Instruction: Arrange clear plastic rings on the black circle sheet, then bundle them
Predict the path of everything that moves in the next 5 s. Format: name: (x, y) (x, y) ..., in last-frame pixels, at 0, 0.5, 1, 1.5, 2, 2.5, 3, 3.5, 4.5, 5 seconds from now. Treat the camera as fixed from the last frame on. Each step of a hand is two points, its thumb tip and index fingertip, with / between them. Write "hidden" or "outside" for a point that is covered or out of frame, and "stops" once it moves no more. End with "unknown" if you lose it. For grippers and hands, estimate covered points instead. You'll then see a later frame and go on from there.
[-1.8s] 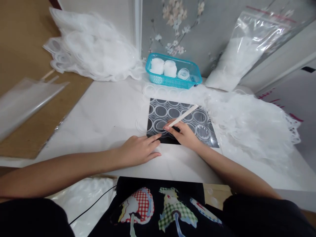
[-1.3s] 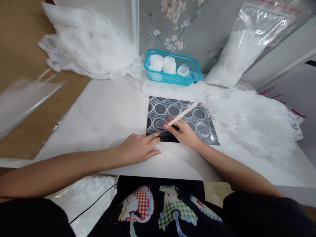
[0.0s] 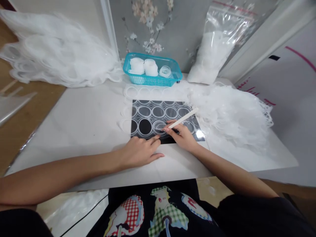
long pale tweezers: (182, 119) (183, 119) (177, 144) (201, 120) (192, 124) (186, 136) (207, 124) (208, 123) (230, 88) (205, 106)
left hand: (162, 155)/(156, 144) (162, 154)/(156, 143) (163, 154)/(160, 140) (166, 154)/(163, 140) (176, 153)/(171, 139) (177, 154)/(174, 136) (189, 151)/(185, 136) (192, 149)/(188, 134) (183, 139)/(180, 130) (184, 130)/(180, 118)
right hand: (165, 129)/(161, 130) (166, 130)/(161, 131) (164, 138)/(160, 140) (183, 123)/(178, 125) (180, 129)/(176, 129) (184, 120)/(178, 122) (196, 127)/(191, 128) (196, 126)/(191, 127) (209, 92)/(204, 99) (187, 108)/(183, 111)

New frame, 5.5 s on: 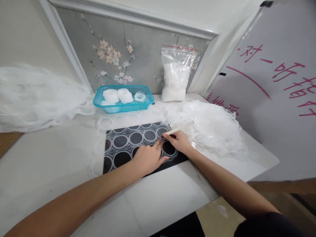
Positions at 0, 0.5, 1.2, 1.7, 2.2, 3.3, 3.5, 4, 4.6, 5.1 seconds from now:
long pale tweezers: (178, 129) (190, 106) (164, 134) (169, 118) (154, 135) (153, 136) (151, 150) (140, 136) (138, 140) (140, 107)
left hand: (168, 157)/(162, 141) (166, 160)/(164, 144) (152, 163)/(148, 147) (154, 166)/(149, 149) (146, 168)/(142, 154) (138, 176)/(135, 154) (139, 179)/(135, 156) (130, 181)/(123, 156) (129, 181)/(122, 158) (126, 187)/(122, 161)
right hand: (164, 134)/(162, 137) (175, 106)/(171, 106) (151, 138)/(148, 139) (161, 119)/(156, 118) (139, 141)/(136, 144) (137, 144)/(134, 146) (138, 147)/(133, 147) (121, 146)/(119, 149) (122, 151)/(119, 152) (128, 113)/(124, 115)

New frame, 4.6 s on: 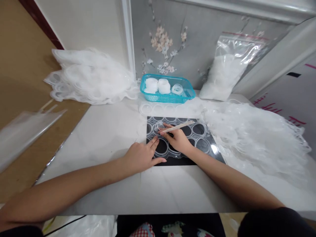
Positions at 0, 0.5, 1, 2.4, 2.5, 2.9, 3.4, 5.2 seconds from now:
long pale tweezers: (177, 127) (183, 96) (161, 123) (160, 112) (182, 87) (291, 109) (160, 117) (183, 90)
left hand: (164, 160)/(157, 140) (164, 163)/(158, 142) (154, 162)/(148, 141) (153, 158)/(150, 143) (151, 157)/(150, 144) (146, 145)/(145, 135) (147, 154)/(145, 140) (145, 150)/(145, 147)
right hand: (160, 133)/(157, 133) (170, 100)/(165, 101) (147, 131)/(144, 133) (155, 112)/(149, 112) (172, 92)/(165, 93) (261, 112)/(262, 112) (148, 131)/(147, 129) (169, 95)/(162, 97)

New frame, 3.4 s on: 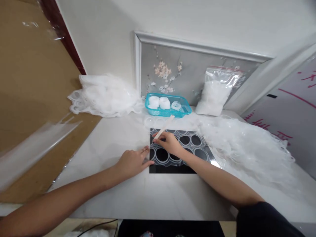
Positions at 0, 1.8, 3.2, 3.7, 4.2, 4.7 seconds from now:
long pale tweezers: (164, 128) (182, 106) (175, 136) (192, 108) (187, 136) (188, 136)
left hand: (152, 161)/(149, 149) (151, 157)/(150, 155) (159, 162)/(157, 149) (157, 166)/(156, 152) (179, 162)/(172, 146) (178, 162)/(172, 147)
right hand: (153, 140)/(152, 138) (170, 110)/(165, 112) (162, 141)/(160, 142) (181, 115)/(178, 116) (174, 139)/(172, 140) (174, 141)/(171, 142)

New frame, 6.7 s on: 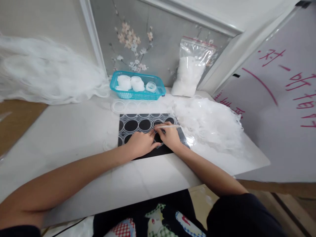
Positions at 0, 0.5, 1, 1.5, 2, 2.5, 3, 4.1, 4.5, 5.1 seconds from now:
long pale tweezers: (168, 126) (183, 108) (179, 120) (178, 121) (169, 117) (190, 133) (187, 135) (181, 138) (178, 139) (181, 140)
left hand: (159, 144)/(155, 132) (162, 134)/(155, 130) (169, 137)/(165, 127) (168, 137)/(164, 127) (169, 138)/(164, 127) (170, 150)/(171, 141) (173, 153)/(172, 142) (164, 168)/(161, 150) stops
right hand: (157, 129)/(154, 130) (176, 109)/(172, 109) (170, 122)/(167, 124) (169, 124)/(166, 124) (176, 115)/(171, 114) (177, 134)/(174, 136) (176, 136)/(173, 138) (164, 142)/(161, 143) stops

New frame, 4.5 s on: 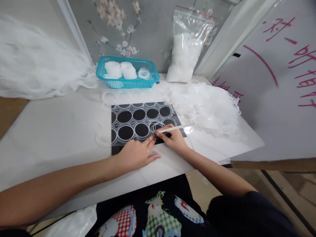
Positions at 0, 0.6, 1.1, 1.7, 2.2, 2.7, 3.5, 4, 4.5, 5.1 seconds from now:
long pale tweezers: (173, 128) (175, 129) (195, 91) (160, 129) (161, 139) (163, 102) (148, 129) (155, 81) (133, 119) (131, 125)
clear plastic ring: (125, 133) (125, 133) (125, 133) (125, 133) (125, 133) (125, 133) (128, 134) (129, 93) hidden hidden
left hand: (159, 155)/(155, 138) (160, 155)/(155, 139) (159, 160)/(155, 142) (146, 163)/(142, 143) (147, 160)/(143, 141) (144, 164)/(141, 145) (138, 167)/(132, 148) (136, 165)/(132, 152) (131, 165)/(123, 150) (131, 164)/(122, 148)
right hand: (158, 133)/(155, 133) (158, 134)/(155, 135) (177, 94)/(172, 96) (144, 137)/(142, 138) (145, 140)/(141, 140) (146, 105)/(140, 109) (129, 142)/(126, 143) (134, 92)/(131, 94) (116, 135)/(116, 138) (117, 143)/(115, 143)

